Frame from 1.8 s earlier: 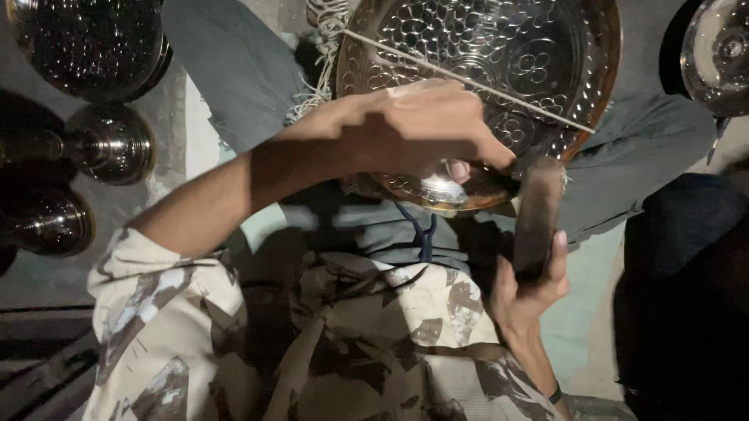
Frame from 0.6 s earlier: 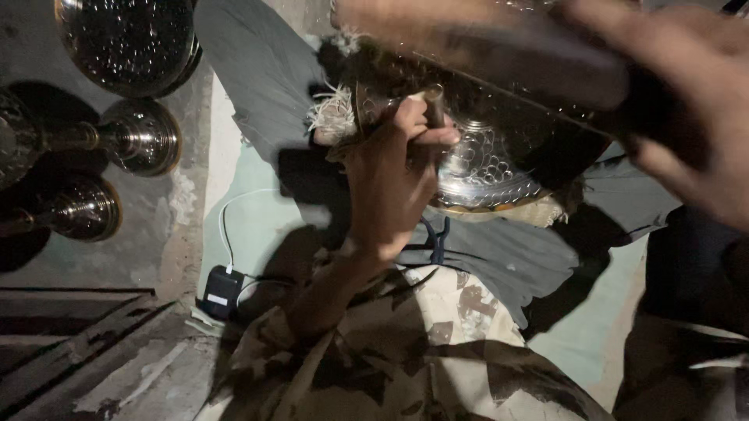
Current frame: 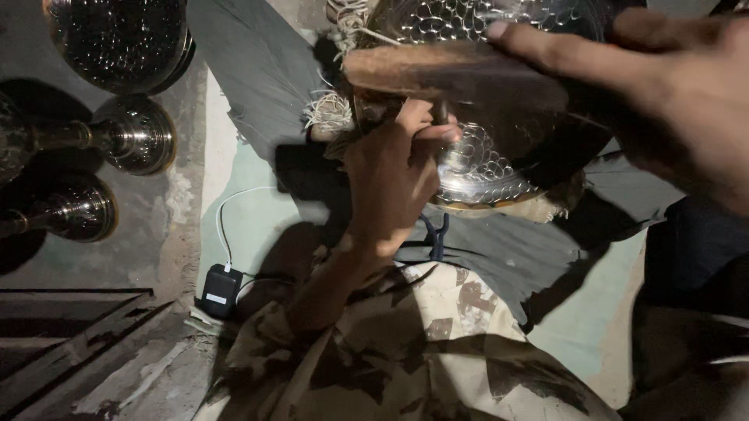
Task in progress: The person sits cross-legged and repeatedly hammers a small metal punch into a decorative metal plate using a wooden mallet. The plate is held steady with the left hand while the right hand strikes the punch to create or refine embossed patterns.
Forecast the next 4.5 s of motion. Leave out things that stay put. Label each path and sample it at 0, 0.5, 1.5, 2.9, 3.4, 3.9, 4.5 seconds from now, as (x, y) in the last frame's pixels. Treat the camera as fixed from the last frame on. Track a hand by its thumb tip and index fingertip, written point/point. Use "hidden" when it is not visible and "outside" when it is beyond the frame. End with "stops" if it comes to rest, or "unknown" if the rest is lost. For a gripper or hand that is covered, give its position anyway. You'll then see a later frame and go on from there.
wooden mallet stick: (486, 77) (570, 69) (576, 155) (497, 91) (511, 112) (623, 195) (608, 217)
small metal punch: (440, 117) (472, 106) (505, 141) (450, 119) (421, 128) (531, 154) (524, 176)
left hand: (439, 129)/(442, 117) (462, 123)/(465, 96) (489, 130)/(522, 128) (444, 144)/(456, 124) (443, 132)/(430, 121) (498, 166)/(555, 144) (489, 171)/(543, 182)
right hand: (599, 120)/(521, 33) (626, 154)/(656, 38) (583, 235)/(622, 152) (583, 139)/(556, 24) (620, 186)/(595, 87) (537, 243)/(598, 216) (546, 235)/(636, 229)

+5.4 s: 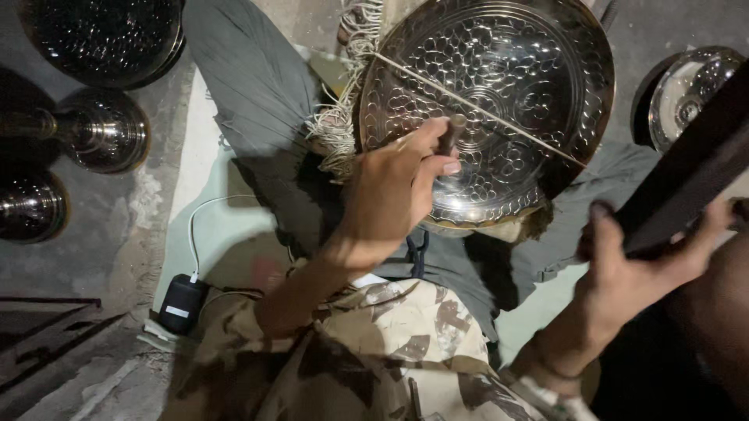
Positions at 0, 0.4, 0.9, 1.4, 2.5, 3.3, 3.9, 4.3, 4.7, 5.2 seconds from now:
wooden mallet stick: (691, 158) (619, 81) (518, 129) (609, 173) (557, 212) (597, 135) (471, 130) (505, 132) (524, 148) (588, 221)
small metal punch: (449, 138) (438, 137) (452, 153) (501, 160) (511, 192) (437, 145) (432, 159) (458, 156) (476, 160) (507, 191)
left hand: (447, 160)/(451, 132) (442, 157)/(441, 157) (450, 154)/(461, 132) (477, 182)/(503, 155) (460, 184)/(527, 178) (430, 156)/(439, 137) (436, 159)/(438, 144) (439, 159)/(458, 150) (467, 162)/(487, 146) (475, 184)/(516, 168)
right hand: (604, 205)/(708, 190) (574, 135)/(609, 76) (602, 188)/(568, 94) (562, 232)/(632, 165) (527, 256)/(598, 218) (558, 201)/(617, 154) (589, 187)/(542, 104) (595, 212)/(569, 114) (572, 209)/(579, 118) (526, 270)/(583, 220)

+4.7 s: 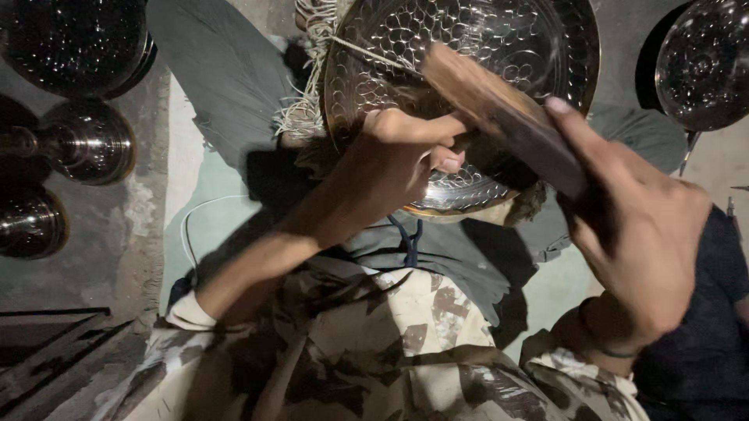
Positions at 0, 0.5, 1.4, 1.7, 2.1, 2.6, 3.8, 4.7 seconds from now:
wooden mallet stick: (510, 126) (585, 197) (629, 186) (654, 94) (559, 49) (439, 89) (689, 63) (548, 120)
small metal punch: (461, 143) (499, 172) (499, 160) (456, 130) (434, 125) (425, 136) (458, 127) (386, 95)
left hand: (452, 145)/(471, 128) (466, 167)/(507, 147) (450, 150)/(512, 140) (442, 131)/(462, 119) (433, 144)/(433, 134) (421, 141)/(424, 137) (431, 135)/(449, 131) (393, 100)/(409, 88)
right hand: (565, 186)/(564, 90) (524, 251)/(579, 196) (546, 232)/(594, 169) (565, 183)/(652, 117) (552, 117)/(609, 34) (540, 91)/(473, 38) (586, 163)/(666, 81) (515, 175)/(564, 146)

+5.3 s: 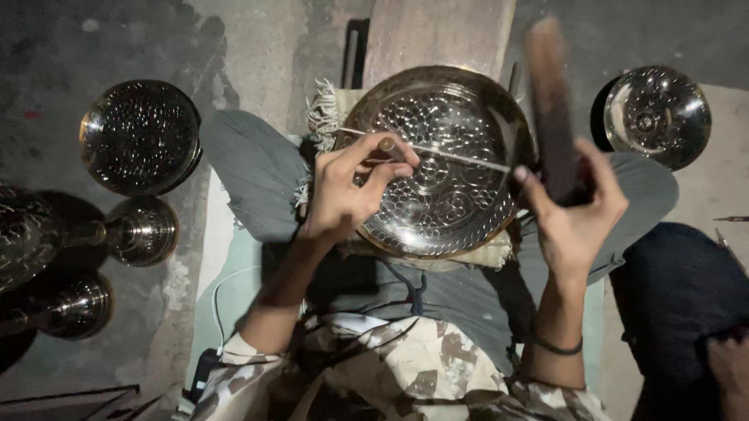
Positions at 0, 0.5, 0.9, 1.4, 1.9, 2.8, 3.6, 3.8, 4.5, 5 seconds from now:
wooden mallet stick: (554, 115) (652, 246) (552, 239) (515, 223) (512, 168) (477, 119) (609, 198) (584, 153) (423, 152) (498, 169)
small metal punch: (393, 152) (438, 200) (471, 210) (465, 211) (447, 192) (426, 185) (408, 188) (396, 189) (393, 193) (423, 190)
left hand: (395, 160)/(406, 147) (452, 221)/(462, 204) (445, 214)/(487, 201) (426, 205)/(476, 194) (435, 204)/(426, 197) (419, 199)/(420, 180) (416, 202)/(414, 183) (405, 200)/(404, 202) (402, 200)/(399, 202) (426, 195)/(424, 183)
right hand: (519, 176)/(563, 147) (562, 264)/(610, 258) (530, 281)/(570, 254) (529, 275)/(564, 222) (523, 217)/(538, 147) (525, 207)/(496, 149) (557, 243)/(613, 209) (536, 213)/(598, 169) (508, 170)/(431, 124) (548, 217)/(516, 135)

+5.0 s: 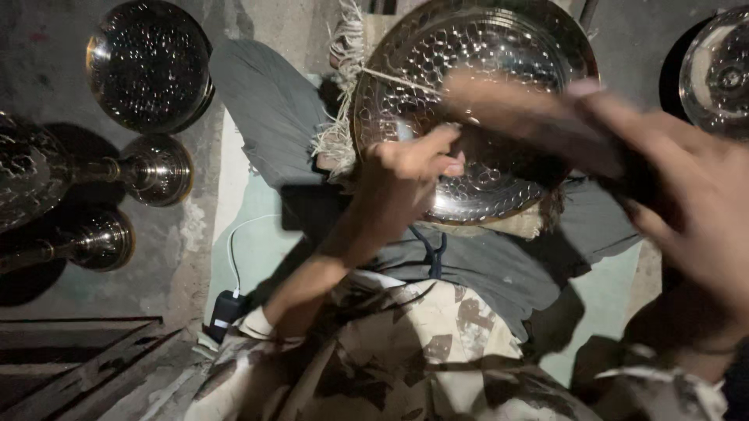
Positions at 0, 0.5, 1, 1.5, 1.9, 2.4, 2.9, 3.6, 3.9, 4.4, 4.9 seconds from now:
wooden mallet stick: (544, 126) (668, 180) (574, 157) (524, 118) (590, 58) (544, 68) (493, 78) (662, 182) (643, 232) (587, 236) (612, 233)
small metal punch: (453, 145) (499, 149) (502, 158) (468, 138) (441, 133) (431, 137) (449, 136) (519, 152) (519, 184) (517, 199) (514, 186)
left hand: (457, 151)/(455, 138) (486, 154)/(522, 133) (483, 160)/(518, 146) (465, 144)/(470, 135) (432, 169)/(452, 151) (429, 154)/(431, 144) (438, 142)/(452, 133) (480, 140)/(530, 130) (486, 177)/(539, 169) (483, 189)/(540, 193) (507, 186)/(557, 175)
right hand: (593, 185)/(575, 85) (585, 229)/(670, 194) (584, 210)/(626, 158) (567, 168)/(563, 77) (572, 118)/(600, 42) (584, 130)/(549, 37) (612, 163)/(548, 88) (580, 235)/(674, 203) (558, 255)/(648, 249) (551, 263)/(633, 253) (541, 266)/(622, 250)

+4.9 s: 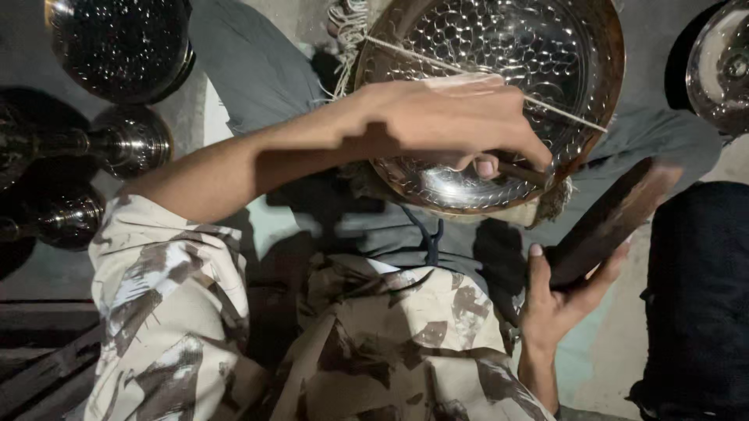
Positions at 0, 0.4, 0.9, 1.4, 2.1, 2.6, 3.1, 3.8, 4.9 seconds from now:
wooden mallet stick: (609, 222) (611, 223) (561, 204) (688, 200) (565, 39) (531, 51) (661, 233) (586, 214) (567, 198)
small metal punch: (520, 173) (521, 179) (516, 177) (509, 136) (457, 104) (435, 115) (533, 158) (520, 166) (508, 146)
left hand: (512, 173)/(564, 163) (498, 162)/(547, 166) (504, 177)/(511, 172) (478, 119)/(514, 117) (445, 109)/(453, 96) (441, 118)/(448, 113) (503, 160)/(553, 137) (505, 163)/(540, 157) (483, 127)/(532, 137)
right hand: (536, 254)/(618, 239) (542, 246)/(640, 239) (533, 241)/(587, 215) (603, 201)/(715, 142) (584, 137)/(553, 43) (577, 149)/(586, 47) (582, 238)/(681, 248) (540, 253)/(615, 226) (561, 242)/(624, 203)

